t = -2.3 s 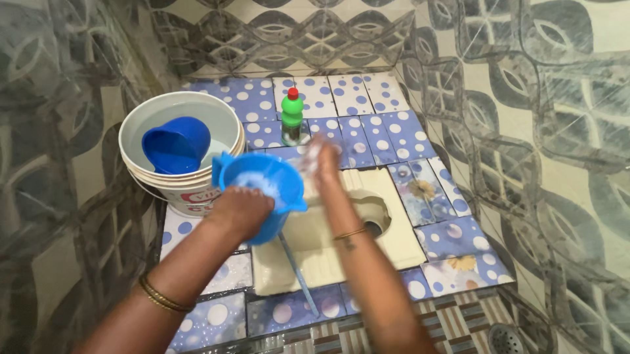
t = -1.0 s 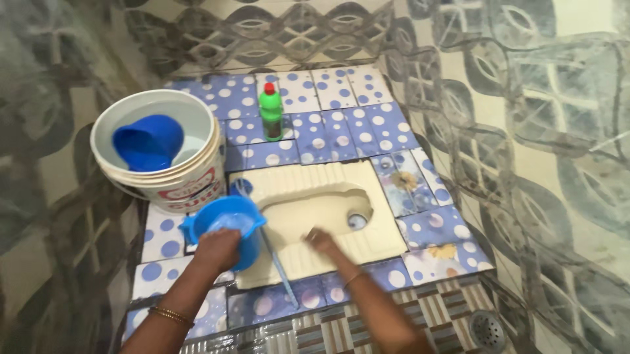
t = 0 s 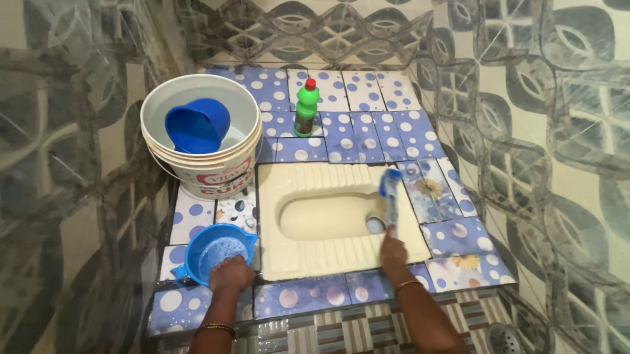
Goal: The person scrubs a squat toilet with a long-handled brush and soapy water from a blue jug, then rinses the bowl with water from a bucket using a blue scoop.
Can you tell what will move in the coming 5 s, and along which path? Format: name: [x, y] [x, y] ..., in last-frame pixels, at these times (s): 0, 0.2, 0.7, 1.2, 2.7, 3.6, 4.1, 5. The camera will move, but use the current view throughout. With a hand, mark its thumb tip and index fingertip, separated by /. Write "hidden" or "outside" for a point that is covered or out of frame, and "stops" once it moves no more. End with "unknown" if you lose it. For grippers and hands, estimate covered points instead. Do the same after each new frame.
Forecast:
long-handled blue toilet brush: [391, 222] [321, 219] [337, 211] [388, 215] [345, 209] [370, 206] [338, 204] [359, 203]
left hand: [242, 270]/[239, 264] [243, 269]/[239, 265] [243, 268]/[239, 265] [236, 250]/[242, 251] [246, 252]/[237, 253] [237, 258]/[235, 261] [254, 177]/[253, 164] [228, 254]/[224, 250]
right hand: [377, 239]/[388, 216] [331, 248]/[326, 225] [341, 239]/[341, 214] [381, 233]/[390, 213] [344, 229]/[348, 215] [361, 218]/[366, 210] [332, 235]/[338, 212] [354, 220]/[357, 214]

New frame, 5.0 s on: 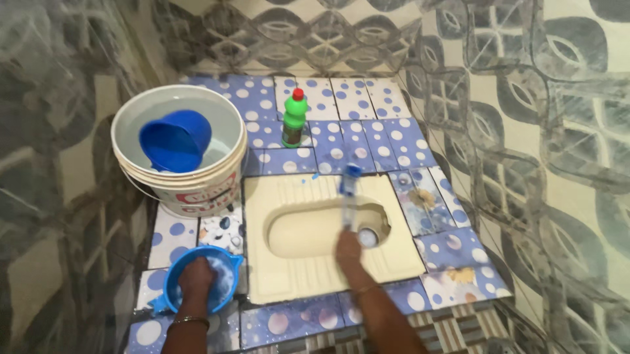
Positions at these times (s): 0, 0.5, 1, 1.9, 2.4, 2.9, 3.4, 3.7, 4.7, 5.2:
light blue plastic jug: [203, 279] [203, 279] [203, 279] [203, 279] [203, 279] [199, 267] [196, 261] [200, 264] stops
long-handled blue toilet brush: [348, 220] [360, 214] [372, 219] [291, 230] [294, 228] [328, 224] [364, 224] [320, 225] [342, 216] [359, 217]
left hand: [210, 274]/[207, 269] [205, 266]/[204, 265] [201, 264]/[201, 268] [287, 171]/[283, 162] [251, 277]/[228, 284] [230, 280]/[228, 272] [228, 267]/[226, 266] [231, 270]/[228, 267] [237, 275]/[233, 270] [237, 276]/[232, 271]
right hand: [344, 235]/[346, 228] [359, 229]/[361, 223] [365, 229]/[370, 220] [311, 248]/[308, 231] [301, 255]/[302, 236] [322, 247]/[326, 230] [358, 239]/[365, 223] [331, 247]/[328, 227] [341, 238]/[344, 223] [359, 240]/[362, 225]

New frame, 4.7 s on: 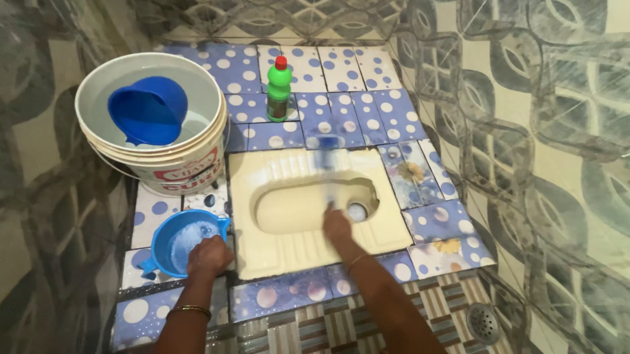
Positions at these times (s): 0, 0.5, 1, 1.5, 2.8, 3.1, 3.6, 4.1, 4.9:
long-handled blue toilet brush: [331, 193] [347, 193] [385, 190] [385, 194] [356, 201] [258, 223] [290, 264] [324, 275] [346, 270]
right hand: [329, 215]/[333, 200] [348, 216]/[351, 202] [381, 206]/[384, 196] [383, 213]/[387, 200] [349, 216]/[355, 212] [270, 250]/[270, 231] [317, 290]/[305, 270] [353, 298]/[344, 282] [368, 276]/[367, 275]

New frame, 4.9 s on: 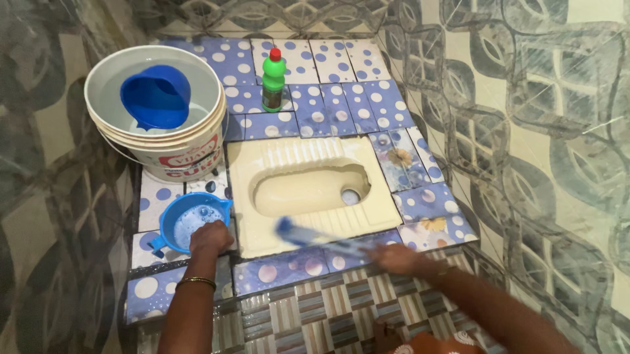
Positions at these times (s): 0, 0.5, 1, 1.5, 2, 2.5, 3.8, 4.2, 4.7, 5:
long-handled blue toilet brush: [343, 247] [323, 253] [397, 225] [400, 221] [347, 229] [325, 229] [332, 229] [421, 208] [381, 214] [405, 225]
right hand: [363, 250]/[363, 252] [350, 258]/[358, 265] [424, 232]/[413, 224] [411, 230]/[411, 217] [357, 222]/[380, 227] [331, 224]/[352, 225] [339, 224]/[359, 222] [418, 206]/[439, 207] [380, 211]/[401, 211] [405, 222]/[426, 228]

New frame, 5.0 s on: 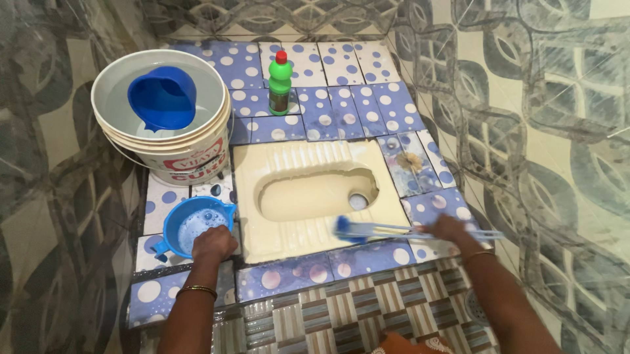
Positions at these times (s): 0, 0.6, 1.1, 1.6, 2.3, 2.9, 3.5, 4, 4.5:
long-handled blue toilet brush: [413, 233] [440, 224] [341, 233] [442, 244] [390, 177] [338, 177] [304, 192] [312, 182] [375, 189]
right hand: [413, 230]/[435, 237] [435, 223]/[460, 227] [349, 229]/[371, 229] [452, 247]/[455, 243] [391, 183]/[397, 181] [348, 199]/[343, 182] [320, 214]/[314, 197] [315, 205]/[317, 186] [361, 207]/[367, 194]

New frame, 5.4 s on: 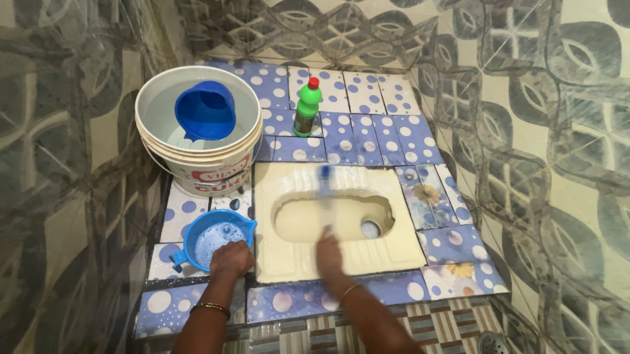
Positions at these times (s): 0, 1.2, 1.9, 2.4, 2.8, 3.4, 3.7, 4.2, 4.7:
long-handled blue toilet brush: [327, 218] [368, 214] [389, 207] [393, 211] [374, 210] [379, 203] [365, 206] [358, 190] [374, 212]
right hand: [328, 246]/[330, 226] [356, 224]/[363, 214] [392, 216]/[399, 209] [396, 223]/[401, 216] [368, 222]/[379, 209] [368, 207]/[379, 202] [348, 211]/[358, 209] [340, 205]/[347, 196] [360, 212]/[359, 211]

